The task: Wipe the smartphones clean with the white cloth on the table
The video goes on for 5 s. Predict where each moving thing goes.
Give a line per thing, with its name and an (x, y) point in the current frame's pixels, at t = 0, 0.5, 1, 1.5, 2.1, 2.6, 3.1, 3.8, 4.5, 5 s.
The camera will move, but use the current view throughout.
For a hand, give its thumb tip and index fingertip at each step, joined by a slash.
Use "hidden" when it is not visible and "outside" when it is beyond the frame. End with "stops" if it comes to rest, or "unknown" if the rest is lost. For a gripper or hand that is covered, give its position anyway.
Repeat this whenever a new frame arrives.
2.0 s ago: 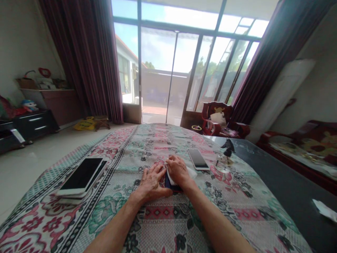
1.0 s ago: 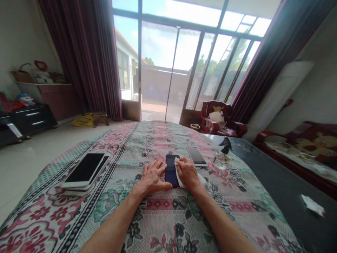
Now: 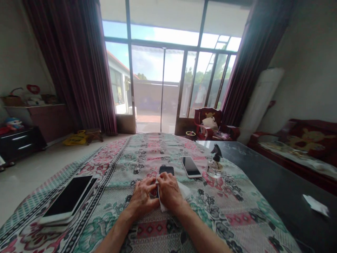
dark blue smartphone: (166, 173) (166, 182) (166, 183) (167, 174) (167, 182) (164, 181) (164, 176) (163, 181) (162, 181) (159, 179)
white cloth: (173, 193) (176, 195) (179, 194) (172, 198) (179, 195) (176, 195) (171, 195) (166, 178) stops
left hand: (160, 199)/(162, 187) (160, 198)/(162, 186) (158, 196)/(161, 188) (157, 196)/(160, 190) (163, 199)/(160, 191) (164, 198)/(159, 186) (155, 193)/(159, 185) (158, 191)/(160, 185) (153, 187)/(156, 179) (157, 190)/(155, 172)
right hand: (161, 184)/(157, 183) (171, 181)/(167, 179) (173, 181)/(170, 182) (164, 189)/(160, 188) (176, 183)/(174, 181) (172, 184)/(169, 184) (166, 184)/(162, 184) (163, 168)/(161, 167) (167, 167)/(166, 166) (168, 168)/(167, 166)

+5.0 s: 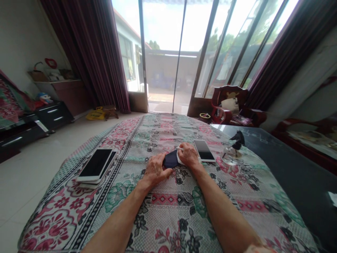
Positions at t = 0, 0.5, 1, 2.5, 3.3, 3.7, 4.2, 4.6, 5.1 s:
dark blue smartphone: (172, 160) (170, 159) (170, 160) (186, 160) (171, 161) (164, 161) (187, 158) (167, 161) (168, 160)
white cloth: (180, 157) (182, 163) (183, 165) (167, 168) (184, 166) (172, 169) (169, 167) (179, 168) (180, 169)
left hand: (169, 169)/(168, 153) (160, 165)/(162, 149) (159, 167)/(162, 154) stops
right hand: (181, 149)/(180, 148) (183, 155)/(182, 154) (182, 156)/(182, 155) (162, 157)/(160, 157) (185, 156)/(183, 156) (168, 158)/(167, 158) (163, 158)/(160, 158) (175, 159)/(171, 157) (177, 159)/(173, 157)

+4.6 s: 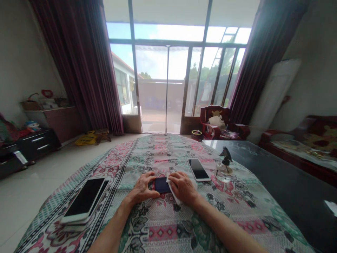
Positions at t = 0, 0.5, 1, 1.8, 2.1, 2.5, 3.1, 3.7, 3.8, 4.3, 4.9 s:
dark blue smartphone: (163, 186) (163, 185) (161, 184) (168, 184) stops
white cloth: (175, 192) (176, 193) (171, 191) (185, 192) (185, 192) (195, 200) (192, 195) (191, 193) (191, 193) (198, 207) (191, 193)
right hand: (170, 182)/(166, 181) (173, 182)/(168, 180) (167, 183)/(163, 182) (179, 181)/(176, 180) (181, 180)/(178, 178) (186, 185)/(185, 189) (186, 179)/(182, 179) (185, 178)/(181, 178) (185, 178)/(182, 179) (192, 187)/(189, 192) (185, 178)/(183, 180)

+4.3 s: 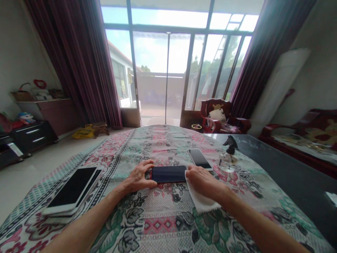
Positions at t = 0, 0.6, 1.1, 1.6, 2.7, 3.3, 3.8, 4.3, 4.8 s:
white cloth: (201, 197) (193, 183) (198, 197) (195, 199) (193, 198) (178, 198) (172, 201) (186, 199) (202, 192)
right hand: (193, 176)/(190, 181) (186, 168)/(184, 170) (191, 175)/(189, 180) (182, 180)/(181, 187) (179, 180)/(174, 183) (163, 184)/(159, 187) (159, 186)/(154, 189) (172, 181)/(171, 184) (185, 174)/(186, 179)

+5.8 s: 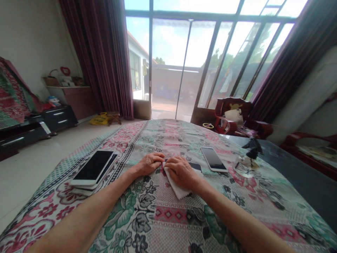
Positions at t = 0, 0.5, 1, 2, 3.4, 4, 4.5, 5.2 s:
dark blue smartphone: (194, 167) (168, 167) (168, 167) (195, 168) (197, 171) (169, 169) (182, 172) (180, 171)
white cloth: (177, 186) (182, 185) (179, 179) (175, 183) (177, 183) (181, 182) (205, 188) (204, 187)
left hand: (161, 163)/(165, 165) (164, 176)/(169, 161) (164, 173)/(165, 166) (166, 174)/(166, 157) (167, 179)/(170, 160) (169, 179)/(171, 160) (168, 179)/(170, 161) (167, 177)/(168, 160)
right hand: (169, 169)/(164, 171) (174, 169)/(167, 170) (171, 164)/(167, 164) (168, 169)/(164, 169) (173, 166)/(169, 166) (176, 166)/(172, 164) (200, 172)/(195, 167) (203, 173)/(202, 173)

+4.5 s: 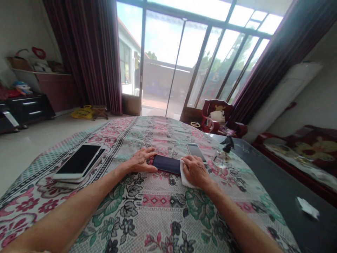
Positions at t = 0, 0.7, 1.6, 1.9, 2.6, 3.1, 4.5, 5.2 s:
white cloth: (187, 178) (186, 177) (185, 176) (185, 175) (185, 177) (188, 175) (183, 169) (183, 174)
right hand: (184, 164)/(180, 161) (187, 166)/(186, 166) (187, 166)/(185, 165) (187, 165)/(185, 165) (188, 169)/(184, 165) (187, 173)/(184, 170) (184, 167)/(181, 164) (185, 168)/(182, 164)

